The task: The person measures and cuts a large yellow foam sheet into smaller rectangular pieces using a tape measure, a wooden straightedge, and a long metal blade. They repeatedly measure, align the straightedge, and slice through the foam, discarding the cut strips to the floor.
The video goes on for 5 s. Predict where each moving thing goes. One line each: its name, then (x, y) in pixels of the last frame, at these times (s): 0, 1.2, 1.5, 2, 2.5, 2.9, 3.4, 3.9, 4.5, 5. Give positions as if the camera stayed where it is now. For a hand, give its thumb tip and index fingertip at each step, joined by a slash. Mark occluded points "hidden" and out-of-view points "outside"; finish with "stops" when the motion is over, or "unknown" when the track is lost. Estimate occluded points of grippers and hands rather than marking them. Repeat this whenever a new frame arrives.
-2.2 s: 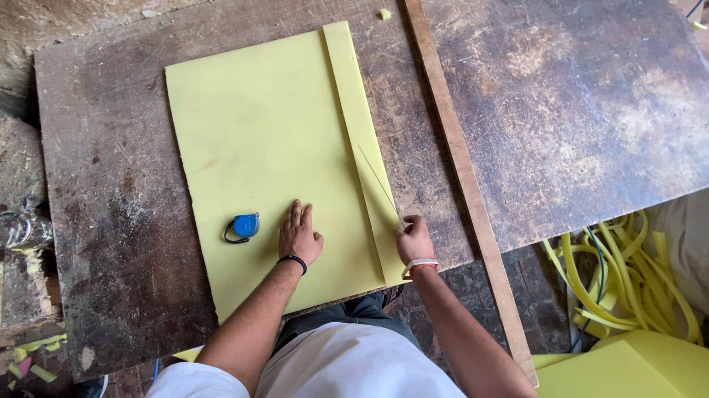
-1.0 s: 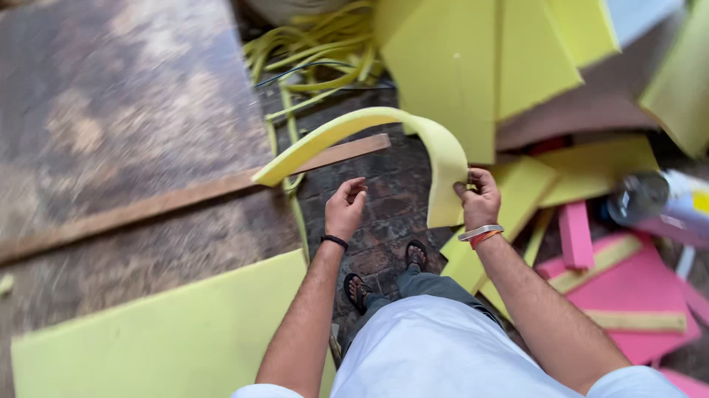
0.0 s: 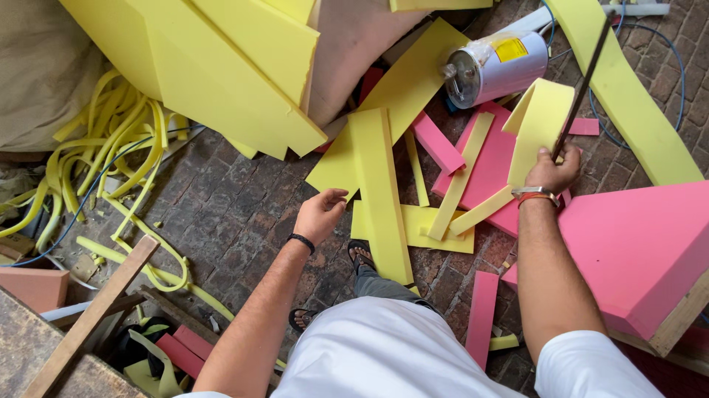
long metal blade: (575, 108) (79, 346) outside outside outside outside (113, 390) (139, 395) (123, 397) outside
left hand: (340, 205)/(343, 194) outside outside outside outside outside outside stops
right hand: (545, 150)/(557, 140) (131, 342)/(130, 345) outside outside outside outside (126, 396)/(123, 392) (147, 386)/outside (135, 387)/outside (133, 387)/outside

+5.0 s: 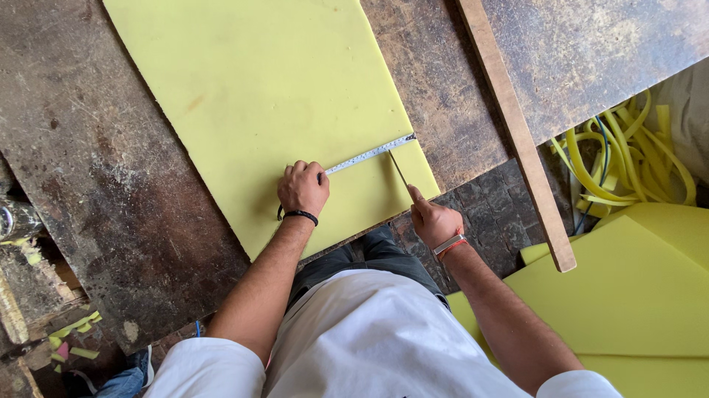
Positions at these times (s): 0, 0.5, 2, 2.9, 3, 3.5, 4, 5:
blue tape measure: (318, 177) (318, 177) (258, 30) (258, 41) (258, 41) (258, 43) (258, 43) (229, 60)
long metal blade: (411, 193) (413, 196) (383, 137) (358, 81) (358, 82) (364, 79) (366, 89) (371, 105)
left hand: (321, 174)/(318, 176) (322, 173)/(318, 175) (264, 33)/(270, 33) (264, 42)/(261, 44) (264, 40)/(262, 42) (263, 41)/(261, 44) (263, 41)/(262, 44) (237, 62)/(239, 65)
right hand: (414, 209)/(410, 185) (418, 211)/(412, 188) (377, 133)/(374, 106) (354, 74)/(347, 50) (354, 76)/(348, 51) (359, 73)/(353, 50) (361, 76)/(354, 54) (366, 99)/(365, 75)

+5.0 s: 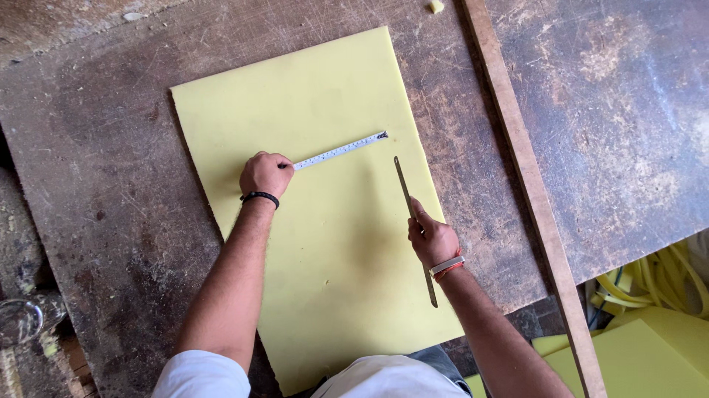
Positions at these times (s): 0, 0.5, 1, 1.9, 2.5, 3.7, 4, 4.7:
blue tape measure: (281, 167) (285, 170) (286, 173) (287, 174) (288, 172) (327, 307) stops
long metal blade: (415, 228) (397, 220) (387, 214) (389, 222) (406, 243) (446, 353) (431, 358) (430, 356)
left hand: (288, 167)/(289, 169) (291, 167)/(291, 169) (292, 168)/(291, 169) (292, 169)/(292, 171) (292, 168)/(293, 169) (334, 304)/(332, 305) stops
right hand: (410, 221)/(411, 198) (392, 212)/(389, 189) (383, 207)/(379, 184) (384, 212)/(378, 189) (400, 233)/(394, 210) (443, 351)/(442, 326) (429, 361)/(425, 337) (428, 357)/(424, 333)

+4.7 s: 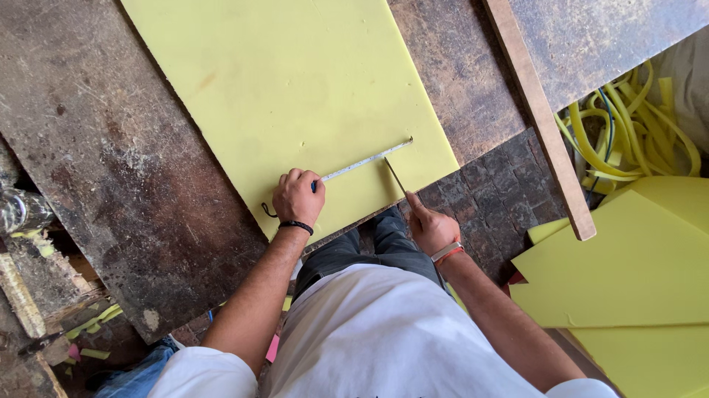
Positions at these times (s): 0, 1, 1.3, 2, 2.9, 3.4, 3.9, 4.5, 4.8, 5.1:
blue tape measure: (314, 186) (305, 190) (284, 204) (295, 205) (297, 206) (295, 203) (273, 158) (235, 66) (241, 70) (240, 70)
long metal blade: (415, 212) (434, 217) (422, 225) (401, 237) (399, 240) (395, 235) (386, 200) (352, 146) (341, 125) (339, 106)
left hand: (317, 181)/(315, 182) (309, 187)/(309, 188) (290, 203)/(289, 203) (301, 201)/(299, 202) (301, 202)/(299, 203) (299, 198)/(297, 201) (280, 155)/(282, 157) (239, 65)/(240, 67) stops
right hand: (414, 214)/(407, 191) (432, 218)/(433, 194) (419, 223)/(418, 200) (397, 234)/(391, 210) (395, 235)/(388, 212) (390, 235)/(387, 214) (381, 195)/(377, 171) (346, 141)/(340, 115) (337, 119)/(328, 92) (335, 97)/(327, 72)

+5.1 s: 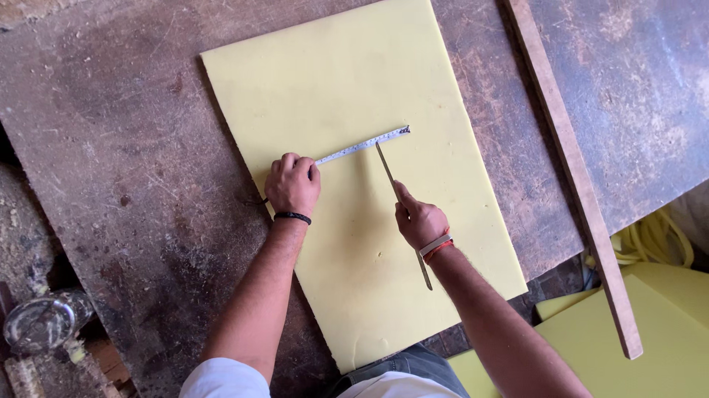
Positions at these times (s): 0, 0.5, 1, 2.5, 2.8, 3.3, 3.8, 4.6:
blue tape measure: (308, 169) (311, 172) (310, 176) (306, 175) (306, 175) (283, 178) (274, 180) (279, 188)
long metal blade: (404, 214) (407, 215) (409, 211) (429, 251) (398, 230) (397, 240) (393, 238) (381, 231)
left hand: (311, 165)/(309, 168) (311, 166)/(310, 169) (312, 167)/(310, 169) (311, 170)/(309, 171) (311, 171)/(310, 171) (288, 177)/(290, 180) (279, 180)/(279, 182) (284, 180)/(282, 182)
right hand: (400, 205)/(396, 182) (402, 205)/(398, 182) (406, 205)/(401, 181) (422, 242)/(422, 218) (394, 221)/(391, 198) (391, 232)/(387, 208) (387, 229)/(383, 205) (377, 223)/(374, 199)

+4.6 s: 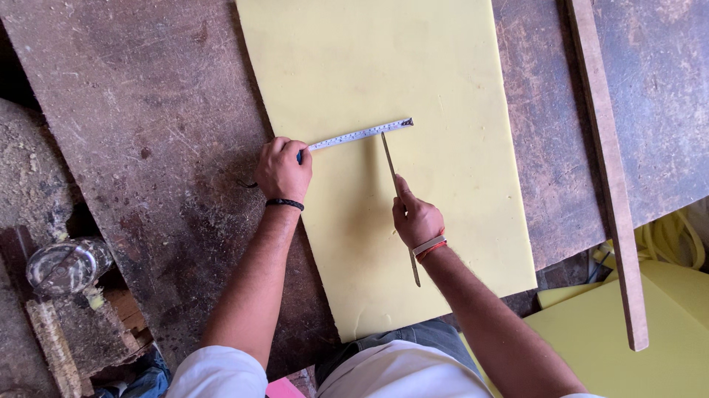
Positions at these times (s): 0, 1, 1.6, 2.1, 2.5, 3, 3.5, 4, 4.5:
blue tape measure: (299, 156) (300, 159) (295, 156) (335, 273) (326, 294) (332, 295) stops
long metal blade: (401, 208) (401, 217) (448, 244) (479, 302) (465, 331) (439, 361) (425, 353) (422, 356) (418, 344)
left hand: (305, 148)/(302, 150) (305, 150)/(303, 151) (305, 149)/(302, 148) (339, 265)/(340, 264) (330, 289)/(328, 286) stops
right hand: (398, 200)/(396, 175) (397, 206)/(395, 181) (444, 239)/(452, 213) (478, 298)/(490, 274) (460, 325)/(469, 298) (436, 362)/(441, 334) (423, 351)/(423, 329) (418, 351)/(420, 331) (415, 347)/(416, 325)

